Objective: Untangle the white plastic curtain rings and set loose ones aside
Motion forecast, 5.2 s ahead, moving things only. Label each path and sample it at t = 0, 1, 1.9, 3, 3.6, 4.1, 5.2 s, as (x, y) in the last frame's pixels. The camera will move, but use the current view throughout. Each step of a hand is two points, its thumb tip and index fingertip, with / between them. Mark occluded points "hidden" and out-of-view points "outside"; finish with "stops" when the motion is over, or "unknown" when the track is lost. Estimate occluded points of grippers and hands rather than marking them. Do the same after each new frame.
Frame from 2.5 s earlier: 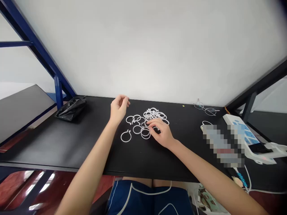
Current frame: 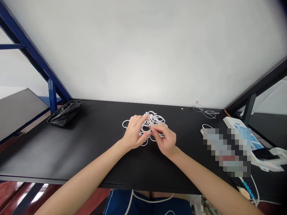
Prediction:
white plastic curtain ring: (146, 127) (144, 132) (146, 136) (148, 141) (149, 137) (148, 135) (148, 138)
left hand: (150, 132)/(152, 115) (150, 133)/(150, 128) (146, 135)/(149, 131) (144, 134)/(151, 136) (154, 134)/(156, 131) (155, 136)/(151, 131) (155, 137)/(152, 136)
right hand: (154, 131)/(151, 128) (152, 132)/(152, 129) (150, 136)/(158, 144) (154, 141)/(156, 149) (160, 141)/(156, 146) (158, 138)/(157, 143) (157, 136)/(154, 140)

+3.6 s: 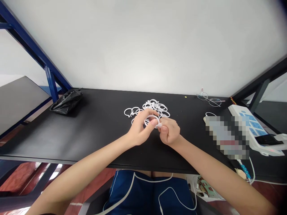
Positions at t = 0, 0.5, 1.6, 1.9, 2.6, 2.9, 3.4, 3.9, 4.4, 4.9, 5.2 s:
white plastic curtain ring: (152, 122) (151, 120) (151, 122) (151, 123) (151, 129) (151, 129) (151, 129) (128, 102) (119, 105) (112, 108) (112, 108)
left hand: (157, 119)/(159, 117) (158, 121)/(154, 117) (158, 123)/(155, 122) (158, 124)/(155, 122) (164, 142)/(159, 127) (164, 143)/(158, 127) (164, 144)/(158, 128) (136, 100)/(130, 101) (120, 104)/(114, 104) (128, 110)/(132, 107) (131, 111)/(133, 111)
right hand: (163, 126)/(159, 131) (161, 124)/(160, 129) (160, 122)/(157, 126) (162, 122)/(160, 128) (164, 129)/(162, 134) (164, 130)/(162, 135) (164, 130)/(162, 136) (169, 116)/(165, 127) (166, 115)/(165, 126) (159, 120)/(160, 131) (159, 120)/(159, 131)

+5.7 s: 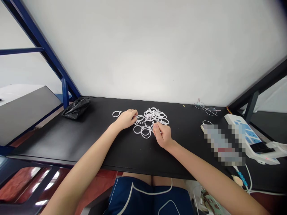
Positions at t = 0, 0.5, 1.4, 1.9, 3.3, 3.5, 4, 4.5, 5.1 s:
white plastic curtain ring: (134, 119) (139, 118) (145, 121) (143, 126) (149, 121) (148, 121) (149, 121) (149, 122) (148, 124)
left hand: (135, 117)/(137, 117) (142, 115)/(143, 116) (140, 115)/(143, 112) (137, 122)/(144, 113) (150, 127)/(151, 118) (151, 127)/(150, 116) (150, 123)/(150, 115) (153, 123)/(154, 117) (151, 121)/(151, 124)
right hand: (155, 125)/(157, 135) (153, 125)/(156, 135) (150, 124)/(149, 124) (148, 127)/(149, 128) (155, 124)/(154, 123) (154, 124)/(154, 123) (155, 123)/(155, 122) (154, 123)/(154, 122) (153, 125)/(158, 133)

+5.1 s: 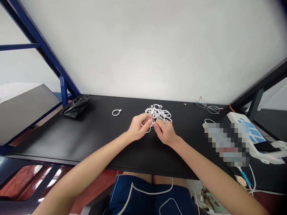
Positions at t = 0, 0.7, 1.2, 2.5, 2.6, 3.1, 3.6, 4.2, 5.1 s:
white plastic curtain ring: (148, 123) (145, 124) (144, 126) (145, 124) (144, 124) (141, 117) (132, 115) (126, 113) (131, 116)
left hand: (151, 120)/(152, 123) (149, 119)/(148, 125) (145, 121)/(148, 126) (150, 120)/(146, 125) (152, 122)/(147, 125) (144, 112)/(142, 114) (129, 111)/(127, 112) (129, 112)/(122, 107) (131, 112)/(132, 109)
right hand: (154, 124)/(159, 132) (151, 127)/(155, 134) (149, 131)/(153, 137) (151, 127)/(152, 134) (152, 126)/(152, 132) (150, 125)/(150, 130) (147, 128)/(147, 128) (144, 134)/(141, 135) (156, 117)/(158, 116)

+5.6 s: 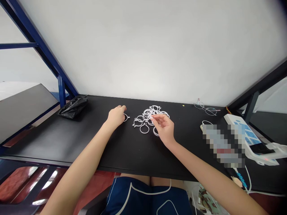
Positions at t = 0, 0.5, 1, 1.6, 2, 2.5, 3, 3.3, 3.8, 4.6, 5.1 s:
white plastic curtain ring: (124, 118) (120, 111) (119, 114) (118, 113) stops
white plastic curtain ring: hidden hidden hidden hidden hidden hidden (138, 153) (133, 165) (142, 143) (145, 133) (146, 127)
left hand: (121, 114)/(125, 111) (117, 109)/(123, 104) (116, 112)/(121, 109) (114, 111)/(117, 107) (115, 110)/(118, 106) (134, 106)/(134, 107) (149, 121)/(151, 118) (143, 110)/(142, 112) (147, 114)/(146, 116) (156, 127)/(156, 119) (147, 118)/(148, 121)
right hand: (153, 119)/(154, 118) (152, 120)/(154, 120) (152, 120)/(153, 120) (151, 120)/(152, 118) (151, 121)/(152, 119) (150, 124)/(149, 124) (153, 125)/(149, 133) (132, 167)/(128, 152) (141, 138)/(141, 138) (149, 121)/(149, 123) (142, 132)/(139, 121)

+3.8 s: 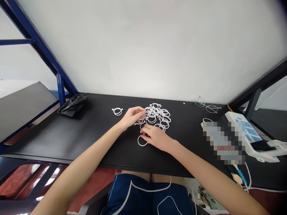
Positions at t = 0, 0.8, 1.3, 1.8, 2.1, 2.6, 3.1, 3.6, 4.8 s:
white plastic curtain ring: (143, 140) (145, 131) (147, 125) (145, 126) (144, 125) (145, 125) (146, 123) (144, 125) (140, 120)
left hand: (147, 112)/(146, 113) (157, 125)/(157, 117) (147, 116)/(148, 119) (147, 113)/(146, 123) (151, 114)/(149, 125) (147, 114)/(147, 125) (145, 115)/(146, 124) (146, 116)/(146, 127) (146, 119)/(143, 121)
right hand: (142, 136)/(142, 136) (149, 119)/(149, 121) (142, 130)/(139, 119) (146, 126)/(145, 126) (148, 126)/(152, 133) (150, 124)/(151, 132) (151, 124)/(152, 133) (149, 127)/(150, 136) (151, 124)/(148, 131)

